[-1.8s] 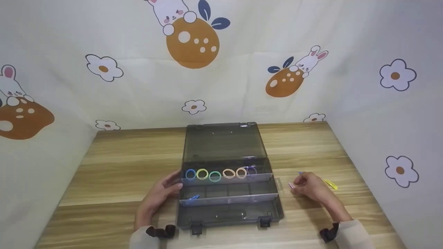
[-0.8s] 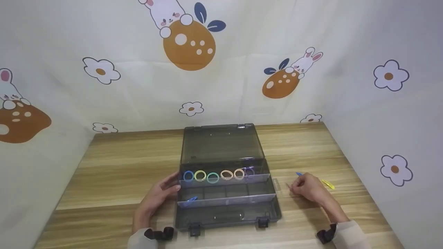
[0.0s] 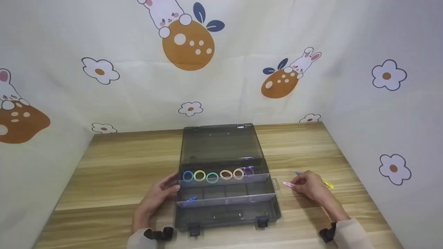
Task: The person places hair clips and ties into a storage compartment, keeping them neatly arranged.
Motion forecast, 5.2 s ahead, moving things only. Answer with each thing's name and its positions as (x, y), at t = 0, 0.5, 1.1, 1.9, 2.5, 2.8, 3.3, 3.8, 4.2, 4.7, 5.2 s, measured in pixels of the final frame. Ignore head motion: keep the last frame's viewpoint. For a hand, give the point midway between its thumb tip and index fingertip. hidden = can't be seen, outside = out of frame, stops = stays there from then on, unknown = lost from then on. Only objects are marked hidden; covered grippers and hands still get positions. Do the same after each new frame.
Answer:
pink hair clip: (289, 185) (288, 184) (289, 181) (272, 170) (247, 173) (228, 182) (211, 189) (202, 189) (203, 191) (205, 195) (205, 195)
right hand: (289, 189) (289, 189) (289, 186) (273, 175) (247, 178) (229, 186) (213, 193) (206, 191) (204, 193) (203, 189) (221, 183)

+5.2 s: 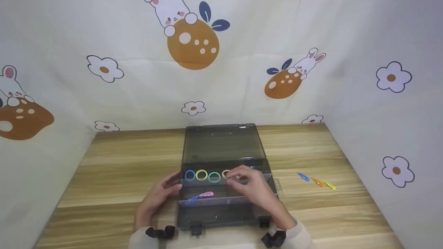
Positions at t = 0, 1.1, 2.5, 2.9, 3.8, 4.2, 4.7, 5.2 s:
blue hair clip: (303, 177) hidden (303, 175) (303, 176) (294, 169) (284, 165) (272, 162) (253, 171)
right hand: (223, 182) (282, 173) (302, 180) (302, 181) (294, 173) (284, 169) (272, 167) (255, 175)

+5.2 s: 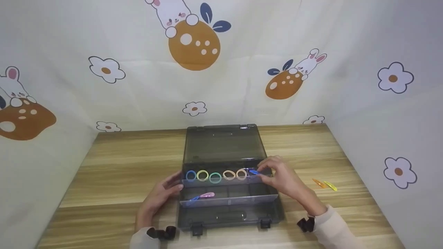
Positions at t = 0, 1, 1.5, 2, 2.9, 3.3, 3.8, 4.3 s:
blue hair clip: (254, 172) (228, 186) (223, 189) (227, 198) stops
right hand: (256, 176) (229, 188) (225, 191) (226, 189) (261, 179) (279, 181) (303, 178) (314, 181)

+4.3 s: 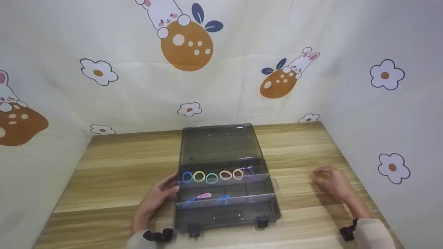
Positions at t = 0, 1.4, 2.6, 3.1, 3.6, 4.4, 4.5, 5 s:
orange hair clip: hidden (309, 175) (266, 173) (248, 180) (240, 186) (239, 191) stops
right hand: (310, 178) (307, 177) (265, 177) (247, 183) (239, 189) (243, 187) (246, 186) (265, 180)

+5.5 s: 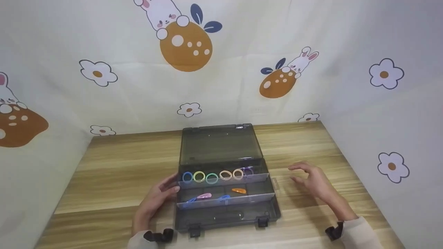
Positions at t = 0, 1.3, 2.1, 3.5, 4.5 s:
yellow hair clip: hidden (325, 181) (322, 181) (267, 175) (253, 186)
right hand: (287, 176) (323, 184) (322, 186) (267, 178) (252, 187)

